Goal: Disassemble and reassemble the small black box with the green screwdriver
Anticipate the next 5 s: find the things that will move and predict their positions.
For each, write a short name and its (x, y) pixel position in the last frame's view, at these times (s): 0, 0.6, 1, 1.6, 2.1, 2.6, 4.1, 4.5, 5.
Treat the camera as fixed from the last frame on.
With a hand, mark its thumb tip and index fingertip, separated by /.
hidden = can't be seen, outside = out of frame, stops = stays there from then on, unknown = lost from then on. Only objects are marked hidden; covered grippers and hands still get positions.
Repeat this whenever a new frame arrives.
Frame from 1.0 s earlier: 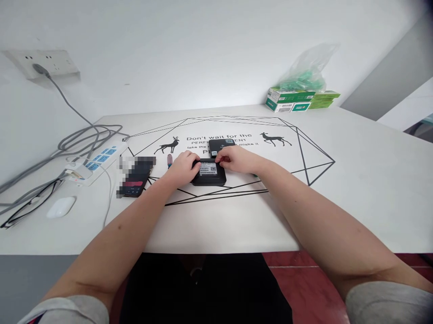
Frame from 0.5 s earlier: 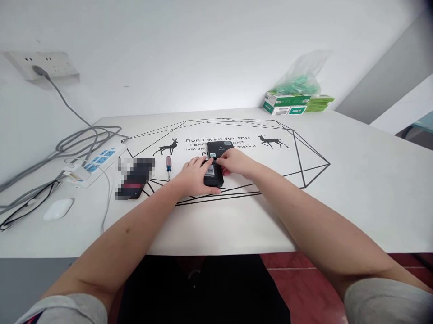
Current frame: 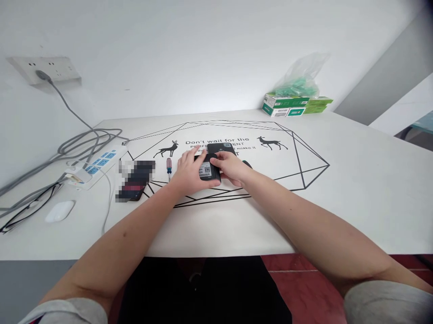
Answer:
small black box with white label: (206, 169) (196, 162) (201, 160) (205, 173) (206, 179) (207, 179) (214, 179) stops
green-handled screwdriver: (248, 166) (248, 166) (248, 166) (248, 166) (248, 166) hidden (235, 155) (229, 143) (227, 148)
left hand: (218, 179)/(206, 150) (192, 143)/(184, 152) (205, 156)/(190, 156) (194, 153)/(192, 166) (188, 161)/(189, 166) (193, 169)/(198, 165) (208, 195)/(205, 166) (207, 197)/(207, 168) (210, 198)/(210, 165)
right hand: (210, 159)/(209, 159) (217, 157)/(208, 162) (211, 166)/(201, 166) (220, 162)/(209, 152) (212, 175)/(193, 165) (215, 169)/(213, 174) (232, 154)/(226, 140) (228, 146)/(224, 128) (234, 138)/(225, 134)

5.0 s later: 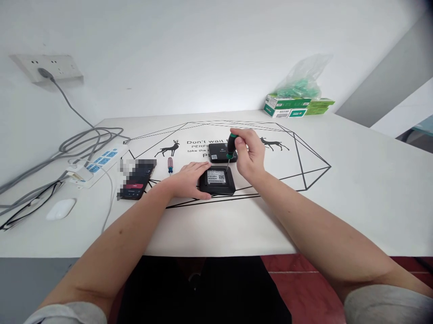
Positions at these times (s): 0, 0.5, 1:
left hand: (211, 198)/(212, 165) (209, 197)/(212, 167) (204, 201)/(203, 162)
right hand: (236, 138)/(227, 133) (224, 141)/(233, 131) (225, 140)/(225, 132)

